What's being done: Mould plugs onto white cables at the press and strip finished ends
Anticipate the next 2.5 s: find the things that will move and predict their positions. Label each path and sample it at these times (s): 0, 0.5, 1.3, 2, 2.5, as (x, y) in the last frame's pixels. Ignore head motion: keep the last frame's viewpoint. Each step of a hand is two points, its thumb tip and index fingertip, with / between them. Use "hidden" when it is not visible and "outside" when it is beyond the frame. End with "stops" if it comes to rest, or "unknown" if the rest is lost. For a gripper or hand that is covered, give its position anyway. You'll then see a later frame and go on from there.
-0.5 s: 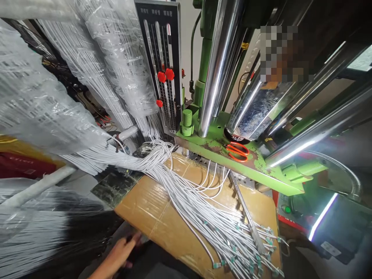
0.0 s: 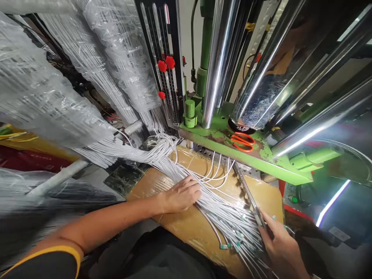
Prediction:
long metal jig bar: (251, 198) (252, 185) stops
bunch of four white cables: hidden hidden (216, 188) (214, 197) (217, 244)
left hand: (197, 197)/(199, 197) (209, 188)/(215, 190) (213, 187)/(208, 192) (207, 194)/(204, 198) (212, 251)/(203, 253)
right hand: (261, 223)/(258, 209) (233, 204)/(231, 192) (222, 193)/(222, 199) (229, 209)/(230, 219) (229, 246)/(221, 247)

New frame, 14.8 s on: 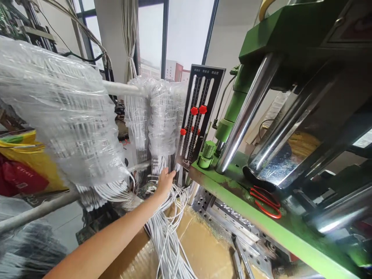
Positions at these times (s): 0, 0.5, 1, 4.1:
long metal jig bar: (238, 265) (238, 265) outside hidden
left hand: (179, 177)/(179, 175) (204, 235)/(208, 236) outside/(229, 241) unknown

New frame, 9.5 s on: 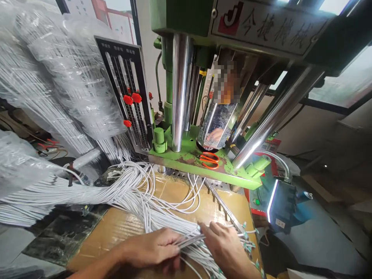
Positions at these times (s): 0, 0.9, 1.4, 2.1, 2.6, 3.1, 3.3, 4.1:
long metal jig bar: (226, 208) (226, 208) (225, 204) (216, 216) stops
bunch of four white cables: (186, 240) (189, 239) (185, 229) (195, 249) (195, 249) (194, 234) (194, 235) (190, 224)
left hand: (188, 254)/(177, 270) (204, 242)/(197, 248) (199, 233)/(196, 238) (198, 250)/(212, 251) (201, 246)/(211, 250) (203, 234)/(206, 243) (197, 230)/(210, 235) (205, 214)/(204, 214)
right hand: (205, 236)/(197, 227) (224, 221)/(218, 211) (236, 223)/(231, 222) (211, 244)/(211, 223) (207, 247)/(210, 221) (206, 244)/(209, 220) stops

